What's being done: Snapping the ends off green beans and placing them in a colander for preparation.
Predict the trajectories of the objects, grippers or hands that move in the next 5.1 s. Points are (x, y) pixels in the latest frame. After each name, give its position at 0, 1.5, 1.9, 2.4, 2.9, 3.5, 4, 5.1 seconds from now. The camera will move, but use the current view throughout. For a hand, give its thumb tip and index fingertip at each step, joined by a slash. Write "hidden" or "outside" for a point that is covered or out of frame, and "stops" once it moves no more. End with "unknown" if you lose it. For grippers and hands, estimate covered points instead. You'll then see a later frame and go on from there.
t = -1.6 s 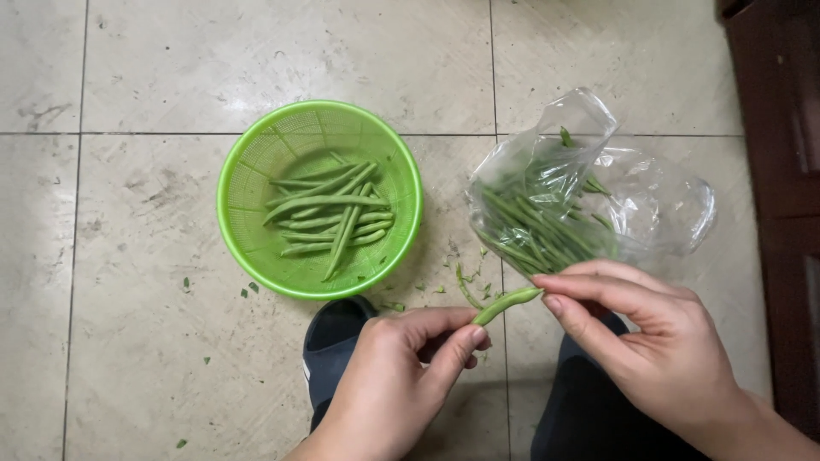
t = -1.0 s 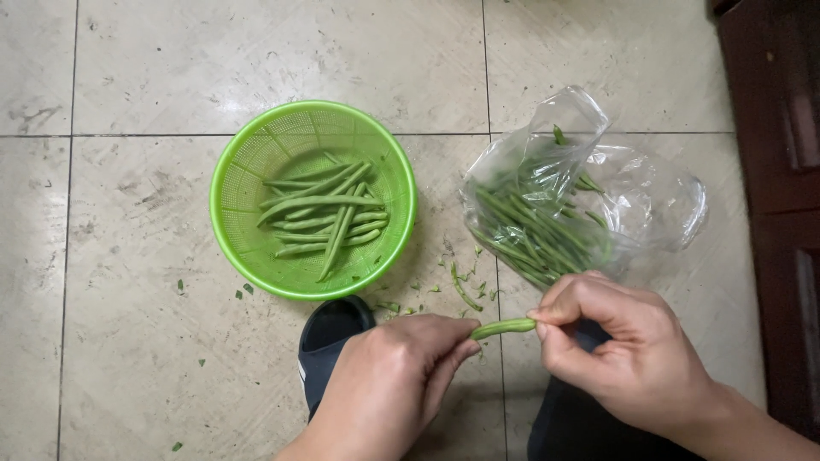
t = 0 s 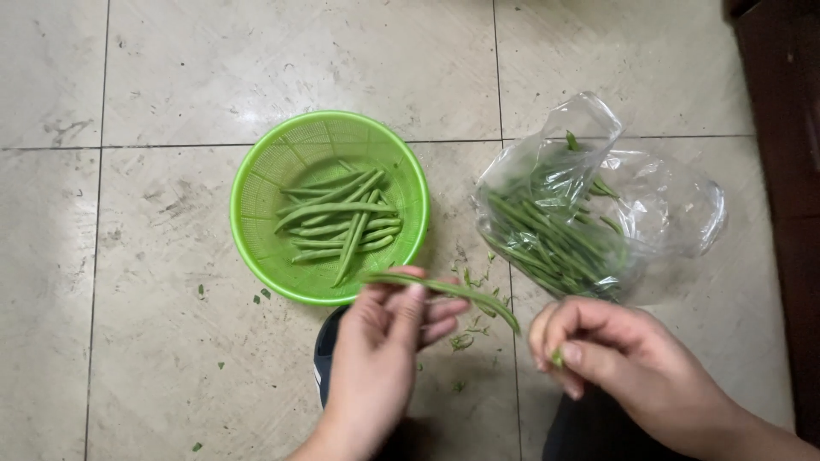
curved green bean: (448, 289) (470, 323) (387, 250) (377, 218) stops
long green bean: hidden hidden hidden hidden hidden (703, 212) (525, 328) (474, 327)
left hand: (415, 294)/(424, 277) (461, 324)/(486, 324) (405, 285)/(417, 260) (425, 318)/(438, 292) (423, 327)/(440, 307) (454, 330)/(470, 313) (510, 349)/(523, 316) (453, 314)/(453, 292)
right hand: (563, 354)/(554, 365) (530, 377)/(509, 363) (541, 375)/(525, 366) (642, 214)/(632, 207) (597, 218)/(595, 215) (801, 234)/(797, 219) (588, 314)/(586, 308) (550, 353)/(561, 354)

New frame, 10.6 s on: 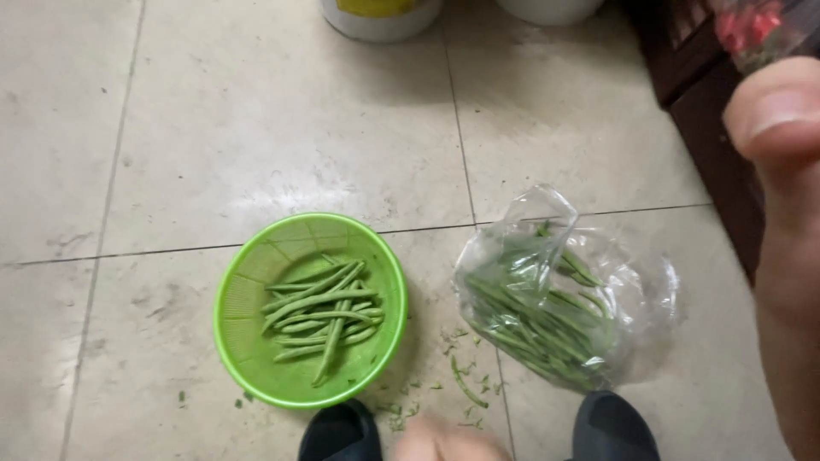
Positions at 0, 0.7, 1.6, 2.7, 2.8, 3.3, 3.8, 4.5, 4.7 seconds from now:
long green bean: hidden (425, 402) (405, 382) (476, 438) (475, 433) (330, 377) (323, 307) stops
left hand: (472, 436)/(465, 421) (376, 356)/(394, 326) (408, 357)/(387, 348) (483, 442)/(501, 443) (481, 437)/(499, 426) (335, 378)/(345, 357) (404, 395)/(412, 380) (450, 417)/(468, 396) (469, 404)/(463, 353)
right hand: (760, 113)/(753, 119) (532, 422)/(517, 412) (502, 414)/(492, 395) outside outside (518, 429)/(516, 433) (603, 286)/(602, 284) unknown

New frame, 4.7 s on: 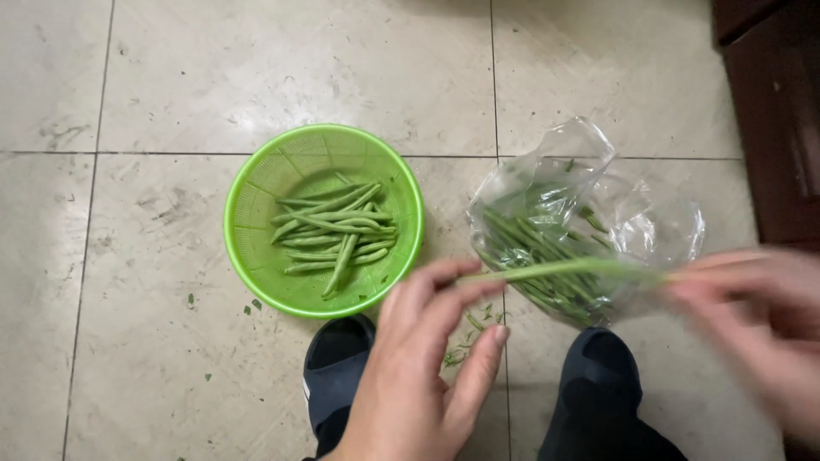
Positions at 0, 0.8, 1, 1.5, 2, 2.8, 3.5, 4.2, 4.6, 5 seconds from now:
green bean: (564, 268) (444, 321) (461, 335) (490, 354) (480, 339) (437, 311) (423, 309) (468, 333) (467, 332) (483, 328)
left hand: (497, 341)/(495, 288) (449, 345)/(461, 314) (453, 349)/(462, 324) (485, 377)/(495, 367) (471, 365)/(494, 352) (384, 290)/(411, 286) (360, 286)/(388, 275) (469, 356)/(481, 340) (465, 360)/(485, 342) (466, 372)/(488, 354)
right hand: (636, 316)/(633, 308) (531, 357)/(529, 361) (524, 357)/(523, 370) (512, 363)/(517, 377) (503, 360)/(511, 369) (523, 361)/(528, 371) (513, 356)/(495, 356) (505, 414)/(509, 418) (566, 357)/(565, 348) (544, 344)/(530, 322)

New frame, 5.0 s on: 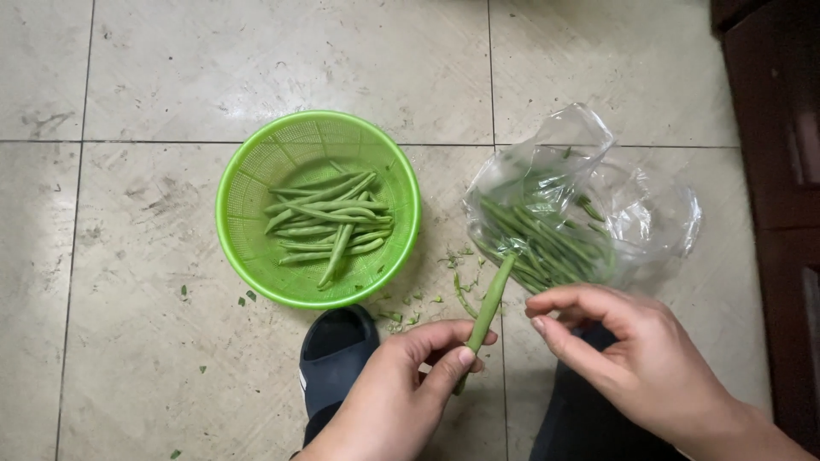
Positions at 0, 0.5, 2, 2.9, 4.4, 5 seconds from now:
green bean: (486, 318) (514, 336) (346, 203) stops
straight green bean: hidden hidden hidden (625, 238) (441, 314) (411, 303)
left hand: (468, 362)/(490, 343) (462, 372)/(482, 353) (445, 354)/(455, 321) (483, 337)/(476, 284) (386, 297)/(405, 286) (357, 293)/(374, 282)
right hand: (547, 333)/(533, 312) (564, 313)/(550, 308) (612, 225)/(615, 201) (728, 260)/(716, 233) (540, 378)/(534, 361) (509, 343)/(493, 320)

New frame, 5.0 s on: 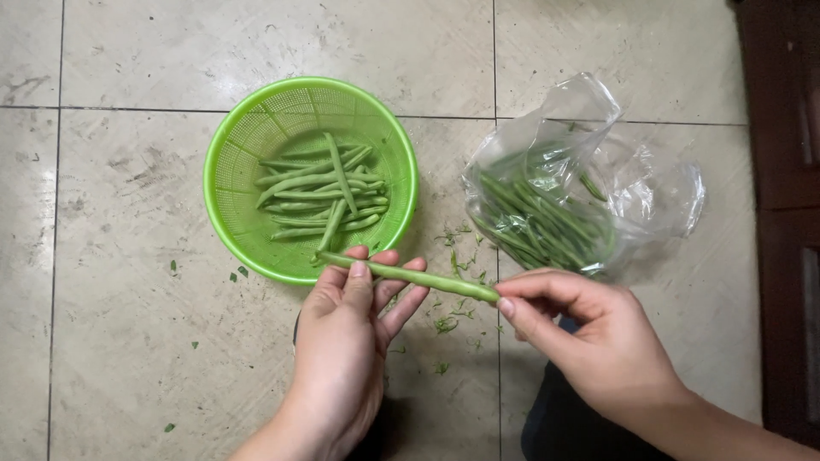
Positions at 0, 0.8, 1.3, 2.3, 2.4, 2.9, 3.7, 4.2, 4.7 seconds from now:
straight green bean: (410, 275) (452, 302) (451, 310) (422, 287) (421, 292) (412, 309) (379, 270) (291, 233) (320, 200)
left hand: (354, 265)/(371, 254) (438, 301)/(459, 303) (448, 320)/(468, 297) (449, 301)/(452, 302) (450, 302)/(456, 310) (461, 314)/(472, 324) (403, 272)/(426, 287) (419, 300)/(431, 280) (316, 235)/(312, 222)
right hand: (511, 316)/(494, 293) (529, 348)/(527, 337) (511, 387)/(500, 382) (508, 358)/(501, 336) (499, 359)/(491, 342) (501, 355)/(518, 357) (579, 309)/(568, 317) (554, 260)/(552, 275) (607, 205)/(610, 196)

